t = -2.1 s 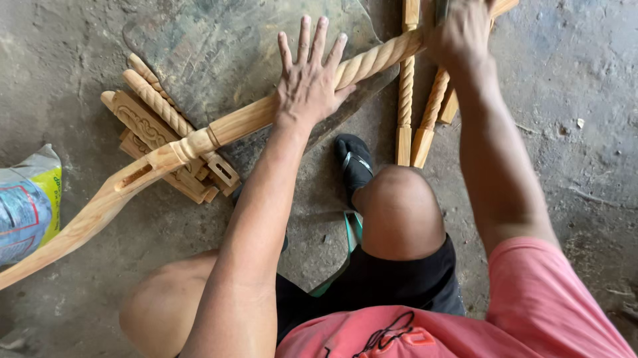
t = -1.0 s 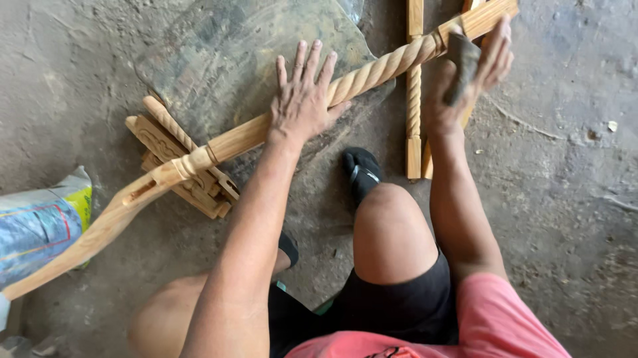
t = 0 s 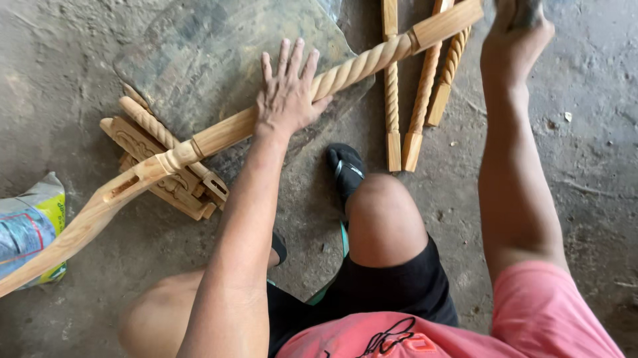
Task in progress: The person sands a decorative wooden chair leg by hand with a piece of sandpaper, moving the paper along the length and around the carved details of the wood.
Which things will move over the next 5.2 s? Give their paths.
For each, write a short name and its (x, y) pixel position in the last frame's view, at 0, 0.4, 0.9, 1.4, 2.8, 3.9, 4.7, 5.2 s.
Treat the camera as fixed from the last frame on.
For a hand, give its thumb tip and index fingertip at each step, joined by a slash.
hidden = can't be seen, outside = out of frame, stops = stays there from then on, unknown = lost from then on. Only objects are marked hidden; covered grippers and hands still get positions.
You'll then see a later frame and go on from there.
long carved wooden chair leg: (239, 126) (240, 125) (241, 128) (238, 127) (238, 127) (243, 141) (268, 126) (267, 124)
folded piece of sandpaper: (526, 13) (470, 22) (464, 22) (452, 23) (402, 55) (398, 93) (423, 32) (429, 17)
left hand: (329, 98)/(312, 48) (330, 100)/(313, 48) (330, 103)/(313, 49) (330, 103)/(313, 49) (334, 103)/(307, 42) (288, 142)/(268, 112) (304, 122)/(278, 106) (303, 125)/(278, 110)
right hand: (512, 0)/(503, 18) (447, 33)/(446, 28) (450, 27)/(442, 29) (437, 31)/(439, 17) (419, 39)/(420, 18) (397, 104)/(389, 82) (432, 20)/(428, 16) (447, 16)/outside

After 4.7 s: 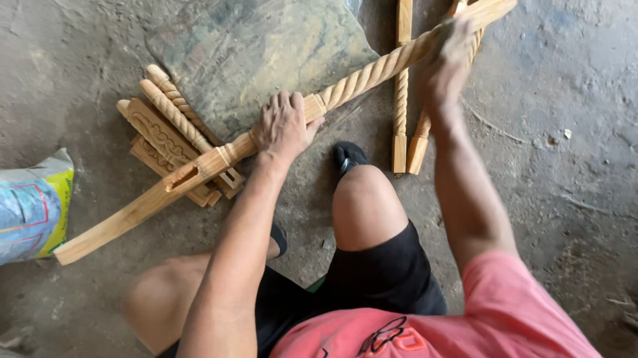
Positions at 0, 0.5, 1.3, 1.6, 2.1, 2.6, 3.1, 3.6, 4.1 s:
long carved wooden chair leg: (284, 121) (284, 120) (283, 122) (288, 119) (301, 155) stops
folded piece of sandpaper: (439, 40) (444, 26) (367, 75) (417, 59) (356, 252) (324, 301) (332, 280) (350, 260) (347, 262)
left hand: (319, 120)/(296, 103) (319, 122)/(295, 107) (321, 123)/(295, 107) (322, 125)/(298, 104) (323, 241)/(341, 241) (304, 292)/(306, 293) (320, 280)/(322, 275) (342, 266)/(340, 265) (343, 263)/(350, 263)
right hand: (448, 29)/(444, 26) (461, 27)/(458, 9) (405, 77)/(397, 49) (411, 63)/(413, 51) (356, 285)/(356, 275) (341, 303)/(318, 304) (339, 277)/(342, 264) (353, 248)/(359, 246) (350, 252)/(352, 256)

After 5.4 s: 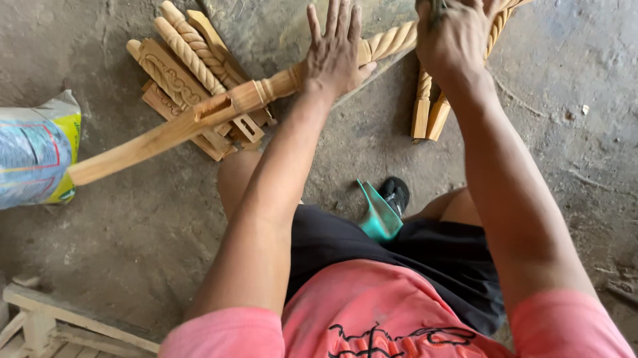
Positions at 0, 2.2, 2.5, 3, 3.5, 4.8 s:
folded piece of sandpaper: (437, 10) (423, 17) (423, 17) (386, 45) (440, 9) (383, 45)
left hand: (375, 62)/(355, 1) (359, 69)/(339, 41) (362, 70)/(340, 41) (360, 64)/(339, 33) (357, 71)/(336, 36) (349, 63)/(337, 35)
right hand: (426, 12)/(428, 35) (432, 14)/(431, 26) (431, 27)/(434, 9) (406, 45)/(405, 26) (432, 13)/(428, 13) (398, 48)/(399, 18)

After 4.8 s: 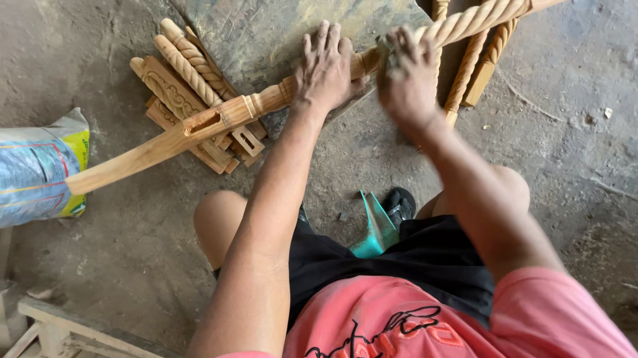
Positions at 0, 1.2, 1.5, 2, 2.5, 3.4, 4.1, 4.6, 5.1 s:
long carved wooden chair leg: (321, 78) (319, 82) (319, 78) (321, 77) (324, 79) (314, 73) (295, 85) (290, 89) (288, 90)
folded piece of sandpaper: (387, 54) (445, 21) (429, 32) (437, 18) (370, 60) (425, 140) (422, 130) (416, 53) (407, 25)
left hand: (354, 71)/(341, 43) (364, 84)/(341, 50) (358, 81)/(341, 51) (361, 81)/(341, 45) (340, 58)/(342, 36) (333, 106)/(313, 59) (342, 90)/(323, 63) (370, 77)/(346, 24) (364, 76)/(345, 19)
right hand: (403, 56)/(403, 26) (435, 30)/(442, 29) (432, 48)/(436, 55) (434, 28)/(437, 32) (363, 54)/(367, 45) (421, 145)/(420, 146) (406, 138)/(413, 137) (406, 56)/(408, 52) (411, 36)/(409, 18)

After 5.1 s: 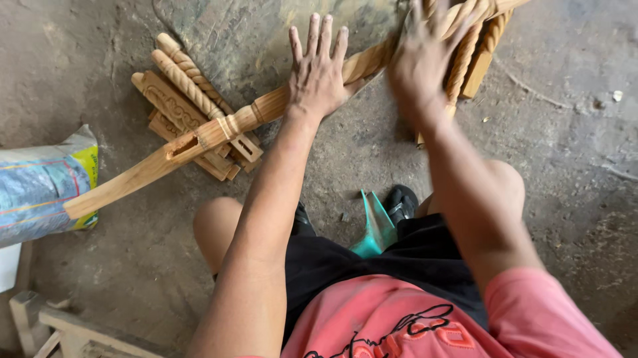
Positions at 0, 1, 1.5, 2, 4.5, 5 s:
folded piece of sandpaper: (401, 28) (426, 13) (391, 45) hidden (420, 45) (432, 34)
left hand: (361, 81)/(339, 26) (356, 86)/(340, 30) (365, 80)/(333, 31) (350, 74)/(329, 60) (359, 87)/(339, 67) (357, 89)/(334, 67)
right hand: (405, 39)/(403, 21) (431, 17)/(435, 1) (396, 61)/(397, 31) outside (426, 50)/(429, 29) unknown

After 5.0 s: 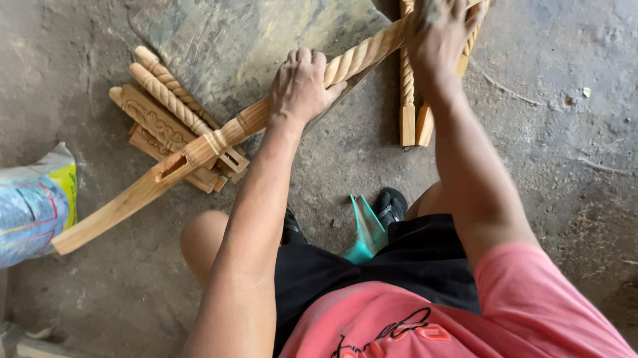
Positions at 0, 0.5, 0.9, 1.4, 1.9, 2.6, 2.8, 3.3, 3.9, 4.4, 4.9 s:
folded piece of sandpaper: (412, 31) (423, 19) (411, 26) (405, 42) (437, 15) (443, 20) (375, 64) (374, 59) (372, 52) (426, 13) (448, 10)

